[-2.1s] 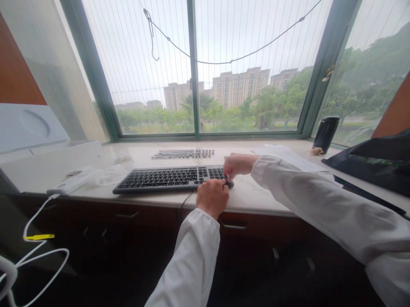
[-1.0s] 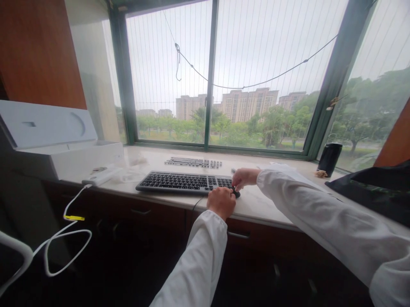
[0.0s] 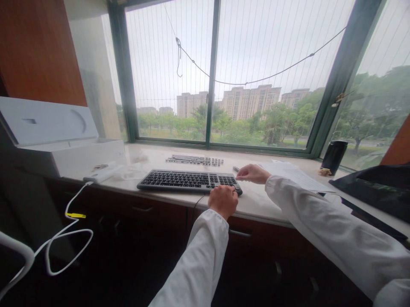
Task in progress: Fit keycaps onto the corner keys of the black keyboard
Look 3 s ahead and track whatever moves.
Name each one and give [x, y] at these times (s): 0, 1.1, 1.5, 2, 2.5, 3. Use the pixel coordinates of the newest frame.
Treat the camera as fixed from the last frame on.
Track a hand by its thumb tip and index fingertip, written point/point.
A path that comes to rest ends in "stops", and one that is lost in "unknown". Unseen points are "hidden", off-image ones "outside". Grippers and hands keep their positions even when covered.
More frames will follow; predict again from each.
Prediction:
small black keycap: [236, 178] [236, 185] [237, 183] [236, 185] stops
right hand: [235, 181]/[238, 180] [239, 189]/[236, 185] stops

